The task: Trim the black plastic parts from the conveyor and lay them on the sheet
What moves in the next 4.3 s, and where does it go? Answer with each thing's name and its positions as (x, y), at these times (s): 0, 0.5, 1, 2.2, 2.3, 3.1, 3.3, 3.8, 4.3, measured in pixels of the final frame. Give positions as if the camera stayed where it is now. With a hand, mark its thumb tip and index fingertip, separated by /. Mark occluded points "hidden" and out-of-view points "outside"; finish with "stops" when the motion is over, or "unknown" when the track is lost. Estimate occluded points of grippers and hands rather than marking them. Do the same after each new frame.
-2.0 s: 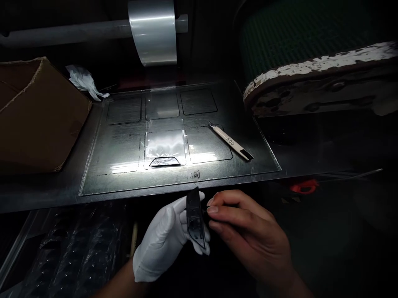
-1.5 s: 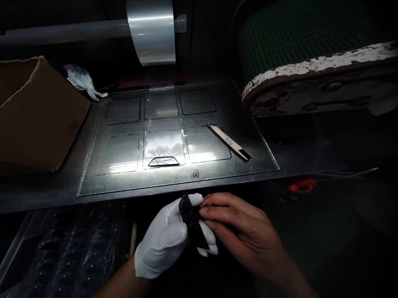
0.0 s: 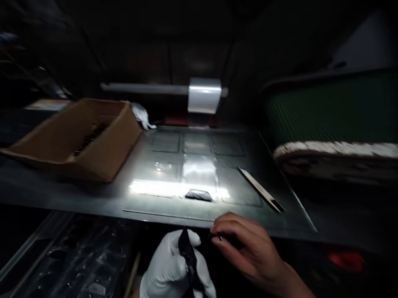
black plastic part: (188, 258) (160, 261) (196, 248) (214, 267) (214, 268) (212, 267) (213, 269) (212, 272) (214, 267)
utility knife: (262, 190) (262, 190) (252, 177) (220, 258) (220, 259) (220, 282) (224, 278) (222, 268) (222, 285)
left hand: (183, 259)/(196, 239) (165, 228)/(180, 219) (191, 250)/(201, 231) (213, 256)/(231, 247) (213, 257)/(231, 248) (209, 254)/(227, 250) (206, 252)/(226, 248) (206, 258)/(227, 247) (208, 255)/(228, 251)
right hand: (219, 241)/(214, 238) (112, 137)/(102, 120) (259, 182)/(254, 177) (231, 268)/(222, 270) (232, 272)/(221, 271) (234, 292)/(217, 280) (238, 289)/(218, 272) (233, 281)/(222, 277) (235, 293)/(215, 277)

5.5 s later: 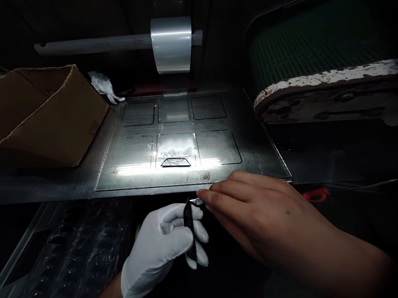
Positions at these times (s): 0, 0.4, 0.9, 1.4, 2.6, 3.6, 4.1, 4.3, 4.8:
black plastic part: (189, 228) (183, 220) (185, 222) (183, 218) (181, 209) (178, 210) (188, 208) (190, 208) (196, 213)
utility knife: (198, 201) (204, 201) (197, 210) (199, 216) (202, 220) (229, 154) (247, 155) stops
red air blow gun: (316, 196) (316, 196) (316, 196) (316, 196) (316, 196) (316, 196) (324, 195) (296, 210) (248, 236)
left hand: (198, 227)/(202, 217) (181, 218)/(196, 201) (191, 223)/(200, 200) (189, 215)/(199, 197) (178, 204)/(183, 190) (173, 207)/(180, 192) unknown
right hand: (214, 207)/(199, 199) (217, 208)/(205, 198) (213, 216)/(197, 207) (218, 223)/(205, 220) (221, 226)/(212, 227) (232, 161)/(225, 154) (298, 181)/(297, 178) unknown

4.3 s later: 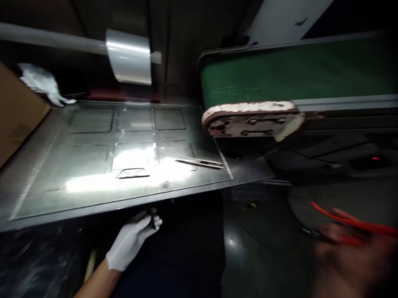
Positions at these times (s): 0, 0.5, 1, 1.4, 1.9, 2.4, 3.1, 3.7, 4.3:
black plastic part: (151, 219) (156, 224) (161, 230) (166, 235) (124, 227) (116, 226) (121, 181) (131, 156) (132, 156)
utility knife: (200, 163) (200, 163) (200, 163) (200, 163) (200, 163) (200, 163) (200, 163) (192, 158) (183, 153)
red air blow gun: (237, 205) (201, 237) (212, 234) (272, 221) (247, 193) stops
left hand: (154, 216)/(155, 213) (145, 212)/(147, 212) unknown

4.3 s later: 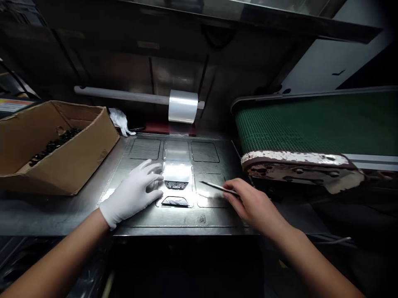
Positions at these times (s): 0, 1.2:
utility knife: (222, 189) (247, 207)
left hand: (163, 190)/(165, 181) (178, 202)/(183, 203)
right hand: (225, 193)/(222, 189) (213, 195)/(203, 185)

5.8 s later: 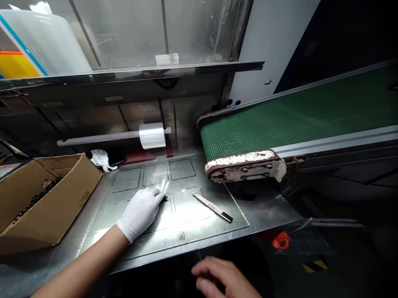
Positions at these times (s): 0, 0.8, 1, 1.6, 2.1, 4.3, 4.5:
right hand: (199, 288)/(190, 278) (172, 193)/(174, 192) (170, 193)/(174, 191) (175, 200)/(172, 201) (182, 186)/(179, 187) outside outside

